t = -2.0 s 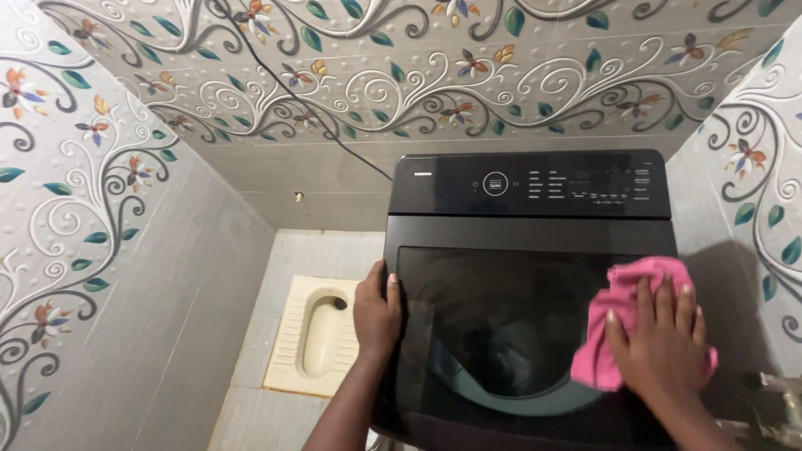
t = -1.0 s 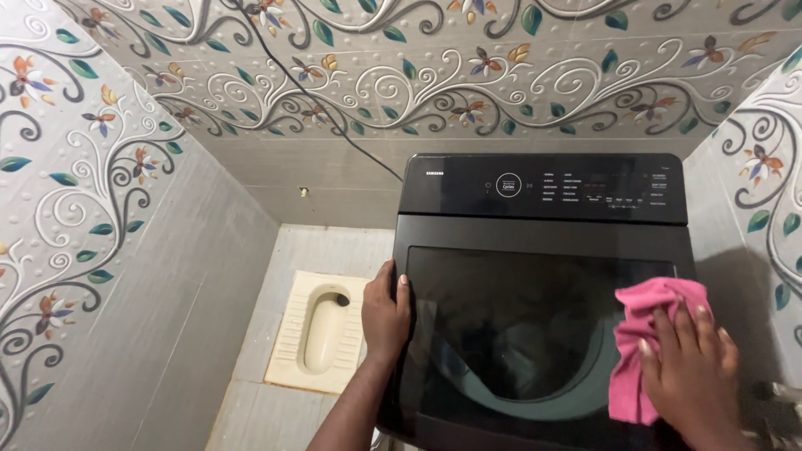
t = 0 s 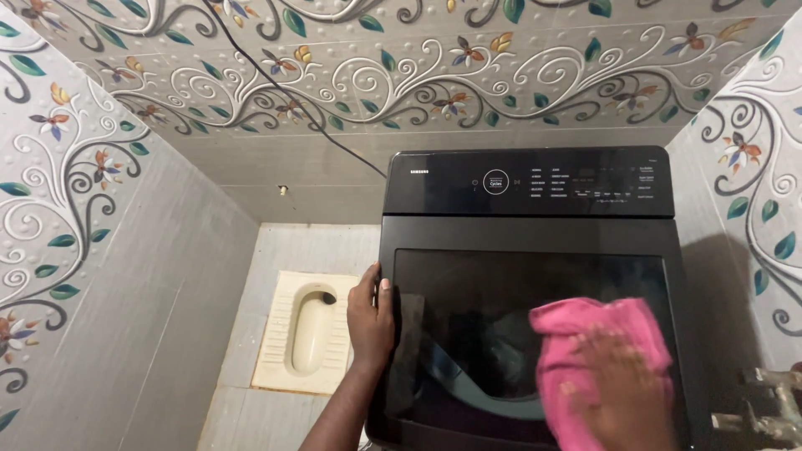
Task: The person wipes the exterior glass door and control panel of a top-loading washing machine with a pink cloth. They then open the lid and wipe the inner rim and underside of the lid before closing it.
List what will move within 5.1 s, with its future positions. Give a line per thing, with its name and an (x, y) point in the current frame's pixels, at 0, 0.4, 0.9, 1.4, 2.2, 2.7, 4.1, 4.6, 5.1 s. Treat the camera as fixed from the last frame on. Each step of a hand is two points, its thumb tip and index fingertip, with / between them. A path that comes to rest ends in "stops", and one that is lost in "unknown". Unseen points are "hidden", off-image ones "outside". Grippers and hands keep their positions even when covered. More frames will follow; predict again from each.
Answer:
pink cloth: (599, 366) (620, 299) (463, 371) (658, 336) (650, 248) (638, 379) (652, 341) (577, 245) (421, 206)
right hand: (573, 384)/(581, 339) (566, 306)/(600, 267) (448, 406)/(443, 361) (655, 329)/(671, 291) (633, 245)/(646, 215) (576, 396)/(611, 348) (619, 344)/(646, 299) (521, 247)/(561, 214) (382, 222)/(391, 183)

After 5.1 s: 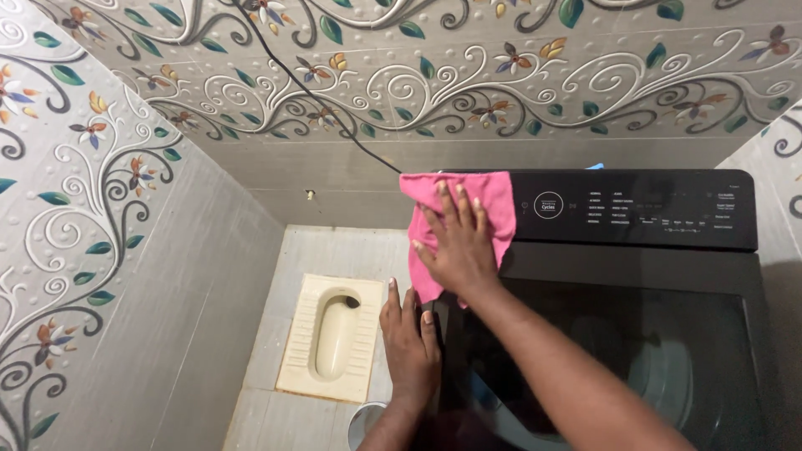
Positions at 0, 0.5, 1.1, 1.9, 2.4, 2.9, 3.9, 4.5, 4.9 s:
pink cloth: (460, 228) (692, 201) (689, 297) (569, 421) (714, 431) (476, 375) (700, 290) (471, 293) (625, 364)
left hand: (429, 315)/(412, 290) (429, 313)/(412, 289) (430, 311)/(405, 283) (422, 316)/(413, 288) (426, 314)/(411, 289) (429, 312)/(417, 289) (436, 317)/(416, 292) (442, 324)/(420, 297) (438, 320)/(425, 303)
right hand: (418, 243)/(428, 202) (665, 186)/(715, 150) (623, 292)/(677, 264) (533, 449)/(545, 392) (637, 445)/(673, 389) (454, 411)/(451, 364) (644, 278)/(693, 252) (448, 327)/(438, 283) (593, 387)/(615, 337)

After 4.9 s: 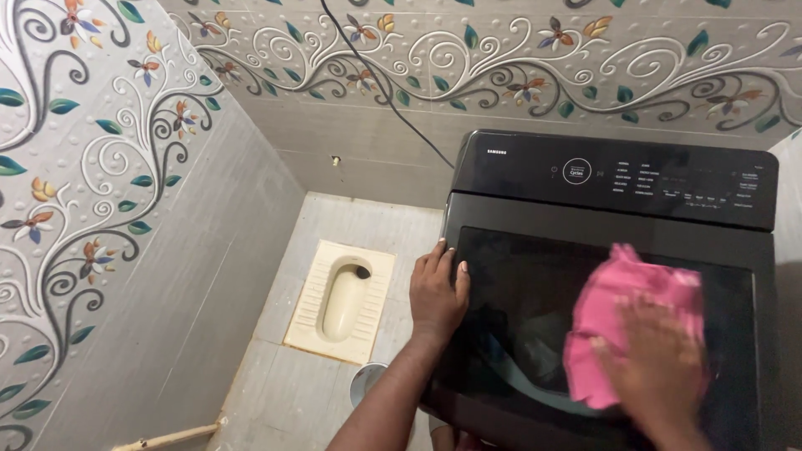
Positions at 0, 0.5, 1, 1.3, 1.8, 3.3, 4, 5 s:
pink cloth: (633, 326) (653, 284) (557, 313) (647, 336) (683, 328) (487, 369) outside (732, 294)
right hand: (599, 345)/(625, 302) (603, 280)/(651, 243) (529, 339)/(536, 291) (623, 347)/(649, 298) (634, 336)/(679, 303) (456, 413)/(458, 363) outside (743, 258)/(767, 268)

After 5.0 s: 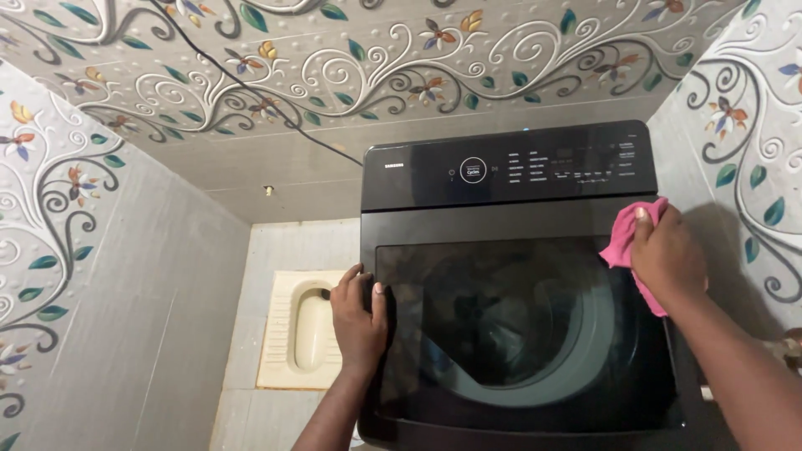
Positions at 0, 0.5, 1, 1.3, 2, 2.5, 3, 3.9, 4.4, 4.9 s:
pink cloth: (639, 248) (620, 214) (427, 230) (411, 235) (402, 321) (427, 407) (613, 419) (421, 281) (618, 276) (615, 407)
left hand: (378, 286)/(369, 276) (379, 290)/(367, 276) (360, 300)/(338, 270) (353, 301)/(331, 272) (332, 262)/(347, 259) (353, 256)/(353, 260) (356, 253)/(351, 260) (347, 259)/(355, 262) (353, 257)/(353, 263) (365, 251)/(354, 261)
right hand: (640, 214)/(664, 217) (505, 184)/(561, 152) (330, 223)/(347, 186) (390, 235)/(393, 204) (369, 367)/(376, 318) outside/(410, 425) (626, 426)/(652, 381) (396, 249)/(424, 209) (621, 242)/(683, 220) (559, 374)/(610, 349)

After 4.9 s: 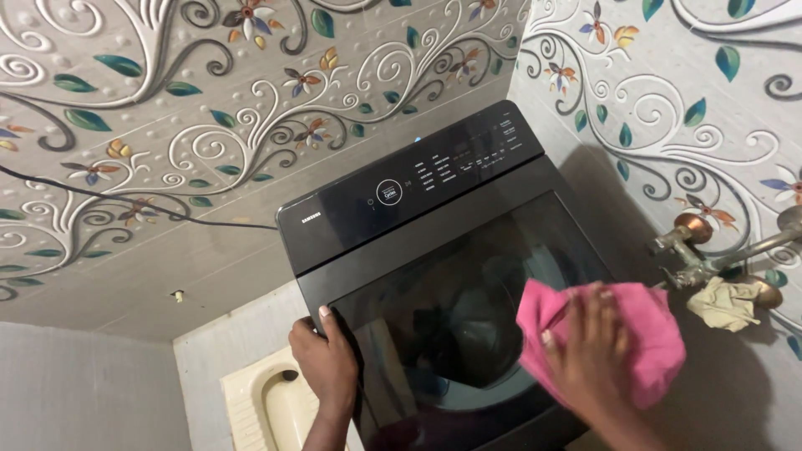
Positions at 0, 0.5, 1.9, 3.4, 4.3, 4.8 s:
pink cloth: (601, 341) (443, 350) (592, 362) (605, 295) (458, 338) (568, 247)
right hand: (547, 336)/(575, 293) (370, 360)/(376, 307) (522, 352)/(546, 310) (572, 275)/(617, 240) (409, 318)/(422, 274) (554, 214)/(591, 182)

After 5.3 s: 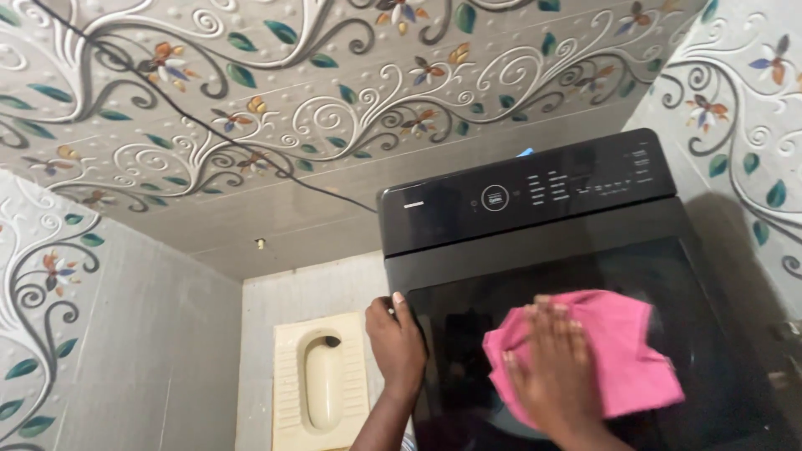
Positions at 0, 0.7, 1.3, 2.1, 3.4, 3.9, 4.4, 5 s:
pink cloth: (584, 356) (422, 225) (603, 176) (514, 260) (542, 350) (524, 437) (725, 408) (725, 381)
left hand: (397, 298)/(394, 306) (395, 300)/(396, 303) (410, 294)/(391, 291) (399, 293)/(395, 291) (386, 307)/(392, 303) (451, 384)/(419, 359) outside/(501, 436) outside
right hand: (513, 355)/(539, 307) (374, 239)/(368, 191) (573, 152)/(602, 124) (444, 258)/(504, 222) (485, 399)/(488, 333) outside outside/(696, 402) (701, 419)/(688, 400)

